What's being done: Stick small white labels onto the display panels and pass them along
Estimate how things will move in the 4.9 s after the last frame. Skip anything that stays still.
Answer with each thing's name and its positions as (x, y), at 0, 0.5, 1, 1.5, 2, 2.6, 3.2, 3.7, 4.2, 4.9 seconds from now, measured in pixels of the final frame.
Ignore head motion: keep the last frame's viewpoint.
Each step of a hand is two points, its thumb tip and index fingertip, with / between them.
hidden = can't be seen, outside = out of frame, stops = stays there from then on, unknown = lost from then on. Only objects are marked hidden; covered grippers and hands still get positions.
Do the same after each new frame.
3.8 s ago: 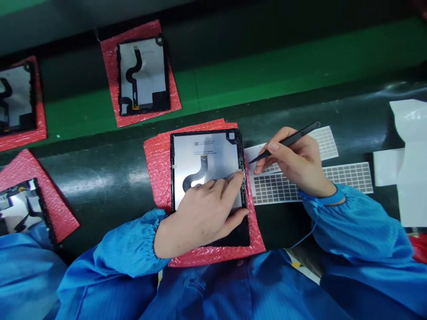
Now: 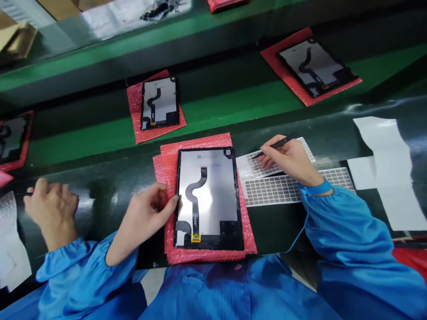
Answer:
black tweezers: (275, 146) (275, 164) (273, 162) (229, 155) (194, 159) (193, 160) (193, 159) (287, 151) (274, 184) (269, 189)
left hand: (177, 198)/(171, 197) (223, 235)/(232, 207) (226, 233)/(233, 205) (232, 233)/(227, 206) (211, 214)/(212, 193) (211, 210)/(206, 191) (220, 225)/(207, 186) (226, 236)/(228, 215) (233, 237)/(234, 214) (234, 237)/(236, 214)
right hand: (257, 148)/(264, 151) (255, 167)/(262, 168) (256, 166)/(262, 168) (212, 157)/(218, 162) (180, 163)/(187, 168) (177, 163)/(187, 168) (176, 164)/(185, 167) (265, 150)/(273, 155) (253, 193)/(259, 190) (250, 196)/(255, 194)

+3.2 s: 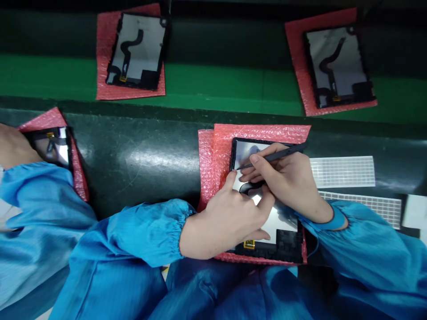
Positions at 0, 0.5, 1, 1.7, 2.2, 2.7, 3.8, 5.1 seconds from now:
black tweezers: (274, 156) (407, 183) (340, 207) (324, 208) (340, 205) (347, 173) (342, 175) (394, 174)
left hand: (266, 233)/(262, 188) (284, 253)/(284, 227) (286, 253)/(287, 226) (288, 253)/(291, 228) (291, 256)/(292, 228) (301, 235)/(293, 199) (302, 234)/(297, 192) (230, 172)/(225, 186)
right hand: (246, 157)/(251, 161) (367, 172)/(374, 181) (309, 208)/(314, 206) (300, 209)/(302, 207) (325, 204)/(319, 207) (333, 170)/(323, 176) (327, 173)/(318, 177) (367, 163)/(367, 168)

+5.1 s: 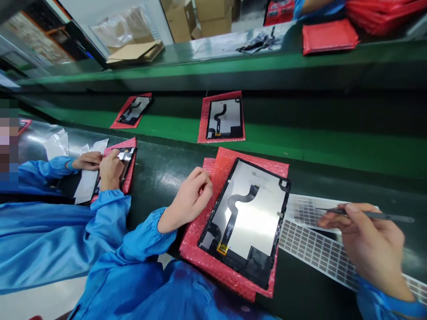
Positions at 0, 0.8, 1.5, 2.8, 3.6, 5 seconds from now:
black tweezers: (364, 214) (368, 214) (364, 210) (330, 200) (325, 195) (236, 182)
display panel on red bubble wrap: (246, 220) (289, 139) (190, 121) stops
display panel on red bubble wrap: (225, 118) (225, 118) (203, 117) hidden (236, 220) (236, 220)
left hand: (211, 183)/(207, 193) (272, 122)/(264, 101) (192, 115)/(187, 116) unknown
right hand: (336, 200)/(341, 207) (346, 203)/(346, 207) (341, 199)/(343, 204) (308, 192)/(313, 197) (309, 186)/(313, 193) (223, 180)/(229, 186)

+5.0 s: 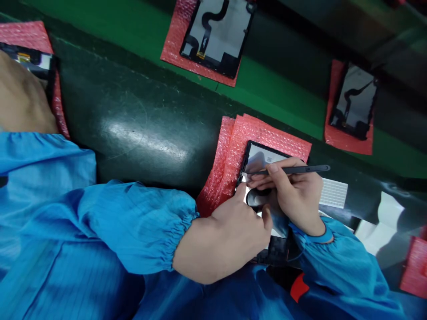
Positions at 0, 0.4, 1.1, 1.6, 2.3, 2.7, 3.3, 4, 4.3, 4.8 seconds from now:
black tweezers: (288, 170) (288, 169) (403, 215) (309, 221) (304, 219) (315, 219) (344, 192) (334, 190) stops
left hand: (264, 229)/(265, 212) (280, 226)/(264, 209) (248, 251)/(257, 208) (271, 255)/(281, 228) (272, 253)/(278, 228) (269, 252)/(278, 227) (278, 240)/(290, 214) (278, 240)/(292, 211) (281, 241)/(297, 207) (286, 241)/(295, 206)
right hand: (267, 163)/(267, 170) (267, 163)/(265, 170) (390, 200)/(380, 207) (292, 215)/(291, 215) (287, 217)/(286, 215) (306, 215)/(298, 216) (338, 188)/(320, 191) (325, 189)/(315, 193) stops

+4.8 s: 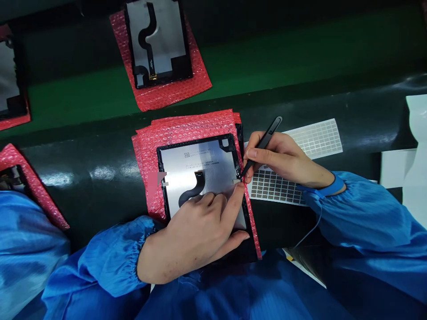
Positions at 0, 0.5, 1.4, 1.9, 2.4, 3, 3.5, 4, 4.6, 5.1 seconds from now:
black tweezers: (262, 145) (265, 142) (316, 141) (317, 141) (318, 140) (318, 135) (316, 137) (310, 144) (295, 128) (295, 126)
display panel on red bubble wrap: (204, 197) (204, 197) (206, 211) (187, 217) (170, 21) (123, 15) stops
display panel on red bubble wrap: (157, 42) (157, 42) (157, 42) (157, 42) (157, 42) (57, 56) outside (197, 178) (201, 182) (197, 179)
left hand: (246, 229)/(242, 184) (245, 227)/(240, 183) (161, 194)/(160, 201) (154, 194)/(146, 174) (166, 8)/(160, 11) (58, 63)/(60, 72) (9, 50)/outside (167, 198)/(168, 173) (197, 202)/(198, 169) (207, 205)/(203, 170)
right hand: (245, 153)/(250, 159) (248, 149)/(253, 154) (295, 142)/(299, 143) (295, 139)/(296, 144) (295, 142)/(294, 145) (291, 139)/(290, 140) (295, 139)/(290, 139) (293, 144)/(289, 146) (271, 127)/(280, 132) (281, 122)/(285, 131)

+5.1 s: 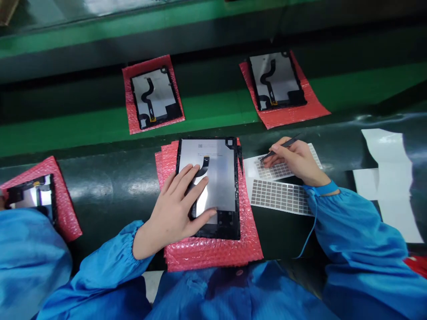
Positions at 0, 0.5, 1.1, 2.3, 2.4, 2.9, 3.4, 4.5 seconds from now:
black tweezers: (279, 148) (220, 150) (192, 141) (200, 146) (202, 145) (299, 138) (284, 179) (286, 164)
left hand: (212, 210)/(210, 180) (218, 217)/(212, 184) (211, 206)/(211, 184) (218, 219)/(213, 189) (220, 223)/(215, 189) (212, 221)/(212, 187) (232, 230)/(231, 205) (235, 219)/(235, 190)
right hand: (268, 145)/(272, 152) (204, 147)/(213, 154) (176, 142)/(188, 148) (184, 148)/(193, 153) (185, 148)/(194, 153) (275, 132)/(277, 143) (265, 176)/(271, 180) (270, 162)/(273, 167)

